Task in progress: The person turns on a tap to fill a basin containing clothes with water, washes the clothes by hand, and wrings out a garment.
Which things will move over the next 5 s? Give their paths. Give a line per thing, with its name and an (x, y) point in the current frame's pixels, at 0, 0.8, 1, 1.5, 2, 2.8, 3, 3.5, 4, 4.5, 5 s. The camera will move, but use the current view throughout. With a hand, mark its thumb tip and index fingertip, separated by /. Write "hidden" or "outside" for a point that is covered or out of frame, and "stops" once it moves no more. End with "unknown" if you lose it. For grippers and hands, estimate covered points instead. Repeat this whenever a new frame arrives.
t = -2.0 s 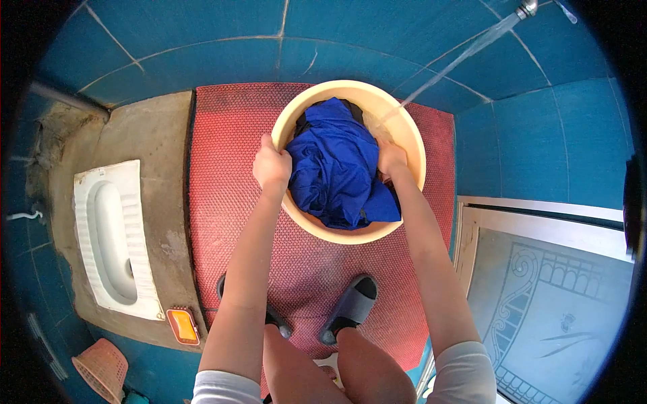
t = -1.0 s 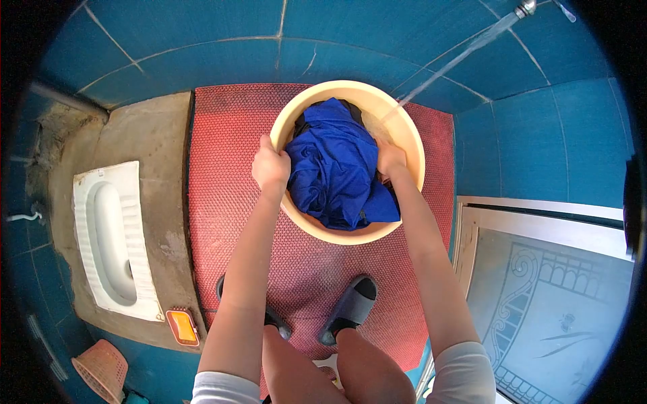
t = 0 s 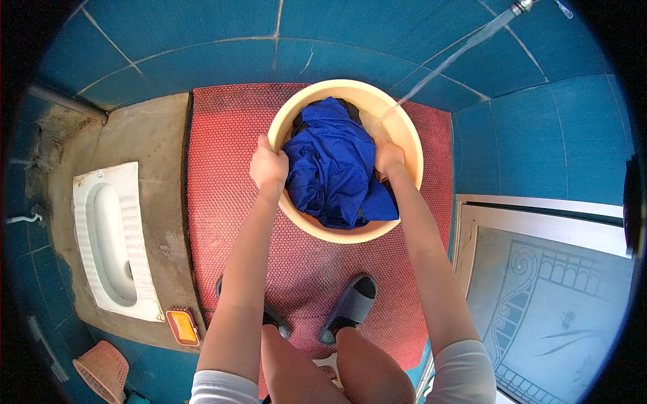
right hand: (380, 155)/(374, 137) (379, 156)/(376, 145) (379, 158)/(378, 150) stops

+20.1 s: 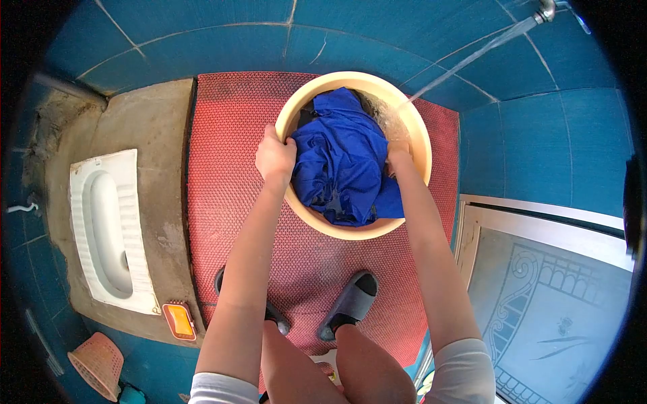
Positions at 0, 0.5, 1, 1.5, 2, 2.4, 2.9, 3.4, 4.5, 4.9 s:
right hand: (391, 160)/(393, 162) (387, 154)/(392, 161) (387, 158)/(389, 153) (388, 156)/(391, 158) (388, 155)/(391, 153) (386, 159)/(389, 157) (388, 159)/(389, 153) stops

